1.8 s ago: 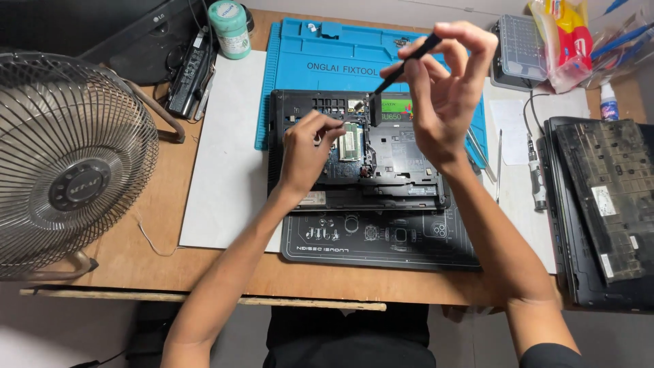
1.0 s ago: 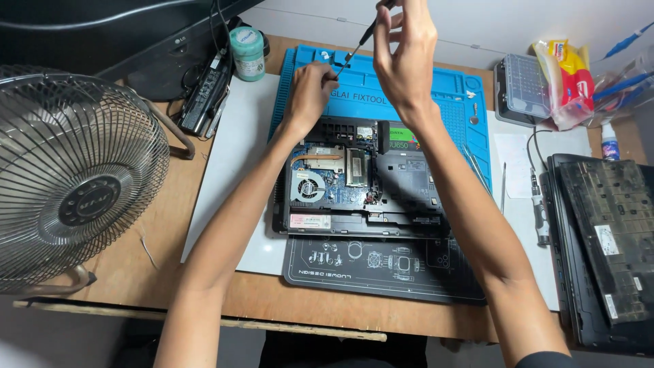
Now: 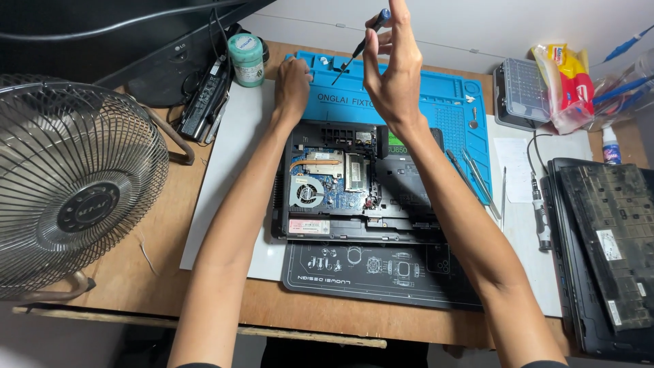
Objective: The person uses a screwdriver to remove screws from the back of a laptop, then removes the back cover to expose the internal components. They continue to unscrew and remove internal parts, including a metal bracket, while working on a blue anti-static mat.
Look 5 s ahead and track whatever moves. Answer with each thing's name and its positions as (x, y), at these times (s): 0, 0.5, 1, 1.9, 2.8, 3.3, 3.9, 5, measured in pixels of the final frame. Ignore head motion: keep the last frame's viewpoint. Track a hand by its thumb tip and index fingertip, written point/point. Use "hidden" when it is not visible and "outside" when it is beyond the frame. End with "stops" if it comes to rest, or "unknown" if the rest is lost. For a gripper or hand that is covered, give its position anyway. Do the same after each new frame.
black precision screwdriver with blue cap: (357, 53) (363, 68) (429, 111) (455, 212) (448, 218) (454, 216) (449, 212) (442, 217)
left hand: (303, 71)/(300, 82) (296, 88)/(312, 78) (391, 145)/(392, 148) (423, 226)/(424, 227) (410, 236)/(412, 224) (394, 230)/(397, 234) (397, 236)/(397, 237) (395, 236)/(389, 230)
right hand: (371, 32)/outside (379, 47)/(414, 9) (438, 93)/(469, 80) (463, 203)/(490, 188) (464, 209)/(488, 199) (472, 208)/(497, 197) (471, 202)/(491, 191) (455, 212)/(476, 206)

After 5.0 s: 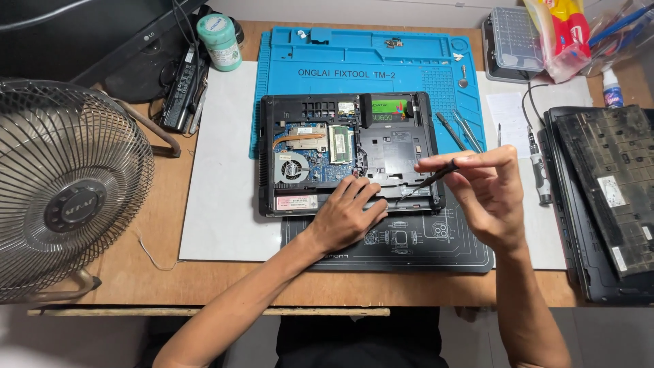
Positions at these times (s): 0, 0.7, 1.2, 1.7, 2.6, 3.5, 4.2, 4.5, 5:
black precision screwdriver with blue cap: (426, 183) (424, 188) (424, 186) (425, 183) (446, 165) (449, 148) (459, 149) (462, 149) (449, 138)
left hand: (386, 209)/(380, 204) (387, 209)/(379, 197) (385, 205)/(381, 197) (386, 205)/(382, 196) (383, 198)/(378, 194) (277, 62)/(278, 65) (278, 57)/(276, 47) (271, 103)/(269, 88) (276, 122)/(275, 108)
right hand: (439, 177)/(458, 167) (434, 189)/(460, 174) (434, 183)/(460, 165) (431, 186)/(455, 167) (475, 155)/(517, 138) (438, 145)/(442, 132) (437, 155)/(435, 141) (438, 157)/(435, 142) (432, 155)/(436, 144)

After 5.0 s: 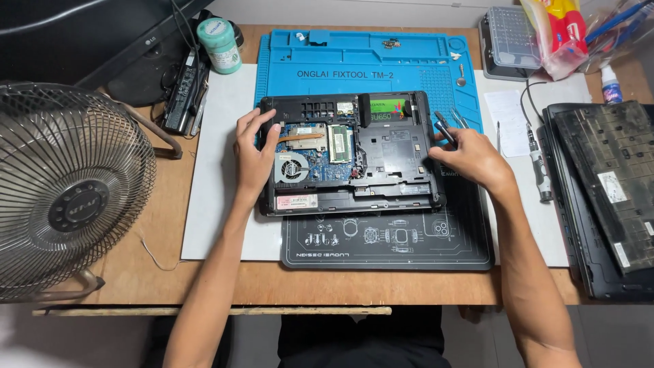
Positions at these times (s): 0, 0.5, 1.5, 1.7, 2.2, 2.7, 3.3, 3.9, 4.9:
black precision screwdriver with blue cap: (448, 136) (448, 136) (496, 125) (513, 119) (524, 117) (511, 120) (505, 99) (460, 138) (462, 143)
black optical drive bay filler: (437, 164) (439, 160) (465, 139) (484, 131) (495, 128) (485, 133) (487, 125) stops
right hand: (431, 153)/(435, 142) (435, 154)/(447, 131) (475, 138)/(478, 130) (494, 125)/(497, 115) (508, 128)/(513, 126) (500, 131)/(506, 138) (499, 101)/(505, 82) (455, 136)/(470, 133) (460, 143)/(475, 139)

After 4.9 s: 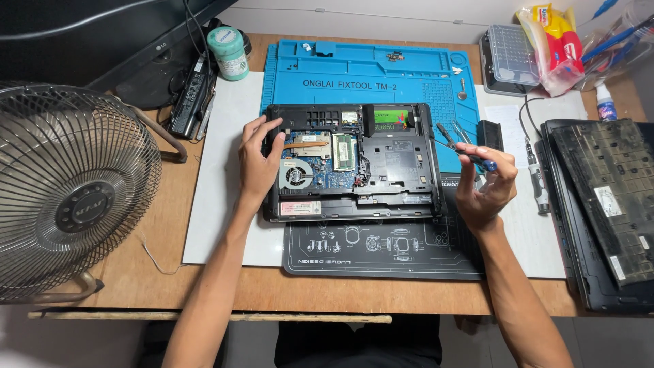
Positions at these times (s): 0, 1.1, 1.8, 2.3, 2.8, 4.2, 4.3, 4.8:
black precision screwdriver with blue cap: (466, 154) (500, 146) (480, 128) (476, 127) (485, 129) (478, 127) (477, 127) (483, 125)
left hand: (281, 132)/(282, 118) (281, 134)/(282, 120) (282, 132)/(283, 119) (281, 134)/(281, 120) (280, 135)/(281, 120) (279, 134)/(281, 120) (280, 134)/(280, 119) (320, 160)/(321, 139)
right hand: (464, 154)/(478, 151) (508, 141)/(547, 136) (484, 123)/(520, 105) (475, 112)/(518, 102) (499, 108)/(539, 106) (496, 116)/(524, 107) (493, 120)/(523, 107) (498, 116)/(531, 102)

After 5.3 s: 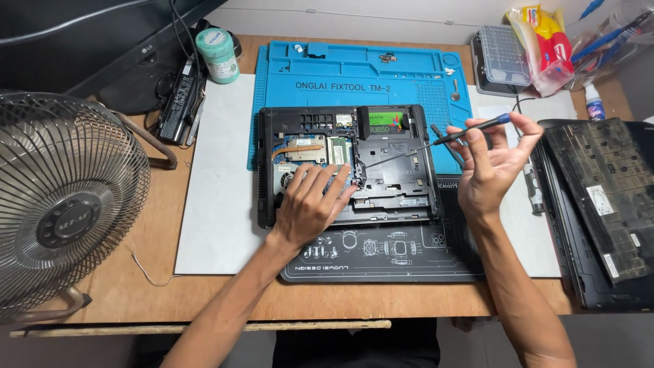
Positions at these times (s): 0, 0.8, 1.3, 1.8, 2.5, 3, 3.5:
black precision screwdriver with blue cap: (441, 141) (419, 151) (421, 152) (420, 153) (417, 156) stops
left hand: (356, 188)/(347, 166) (350, 187)/(346, 180) (350, 186)/(344, 185) (352, 189)/(340, 190) (350, 189)/(339, 190) (351, 189)/(338, 190) (353, 190)/(340, 185)
right hand: (472, 130)/(509, 120) (444, 139)/(478, 126) (447, 138)/(481, 125) (442, 140)/(478, 127) (439, 144)/(475, 130) (437, 145)/(474, 129) (437, 149)/(474, 141)

